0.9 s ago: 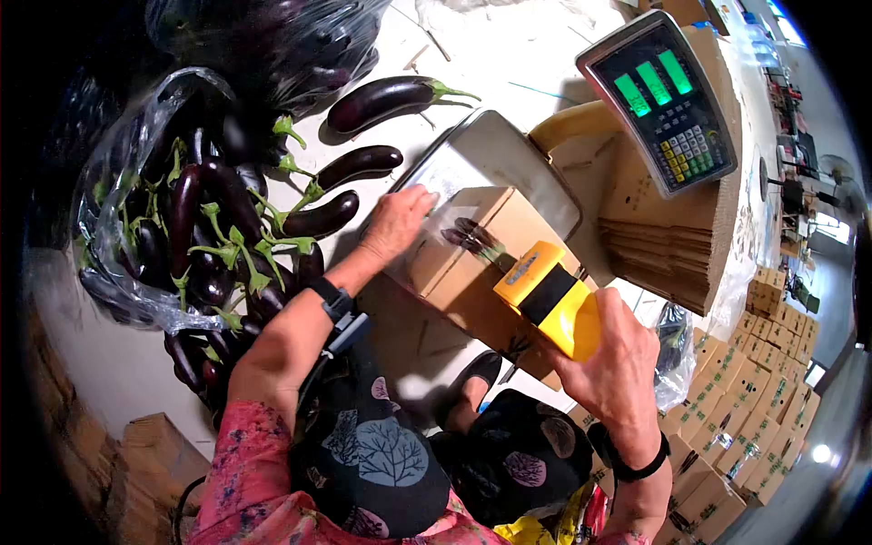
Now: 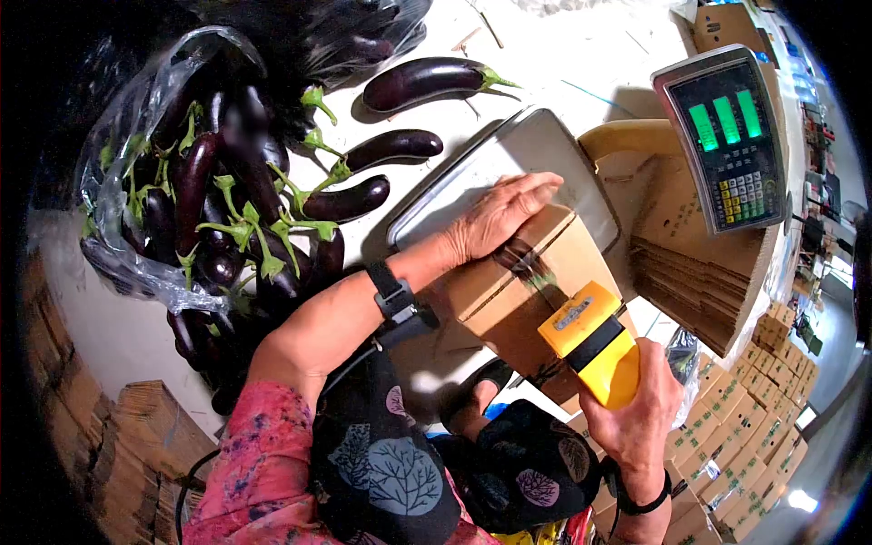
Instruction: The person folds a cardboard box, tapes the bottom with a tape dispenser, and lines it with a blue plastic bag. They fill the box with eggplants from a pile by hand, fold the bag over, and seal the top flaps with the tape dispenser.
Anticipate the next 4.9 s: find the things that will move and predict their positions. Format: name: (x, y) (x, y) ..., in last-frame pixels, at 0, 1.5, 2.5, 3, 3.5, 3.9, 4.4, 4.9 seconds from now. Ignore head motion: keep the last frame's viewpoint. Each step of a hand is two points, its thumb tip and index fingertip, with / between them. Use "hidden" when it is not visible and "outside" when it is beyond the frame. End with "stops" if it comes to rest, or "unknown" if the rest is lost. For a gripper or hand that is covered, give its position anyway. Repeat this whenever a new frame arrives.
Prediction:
cardboard box with green lettering: (525, 293) (567, 327) (559, 326) (547, 311) (550, 312) (552, 316) (623, 368) (670, 393)
yellow tape dispenser: (594, 346) (644, 417) (607, 379) (609, 382) (625, 424) stops
left hand: (547, 196)/(554, 180) (595, 224)/(587, 191) (602, 241)/(591, 200) (598, 224)/(578, 200) (591, 244)/(570, 207) (613, 264)/(588, 226) (657, 333)/(638, 310) (649, 393)/(663, 360)
right hand: (582, 384)/(629, 351) (616, 413)/(639, 404) (579, 375)/(592, 366) (567, 371)/(579, 361) (609, 358)/(608, 344) (585, 324)/(555, 301) (622, 396)/(607, 381) (664, 397)/(654, 402)

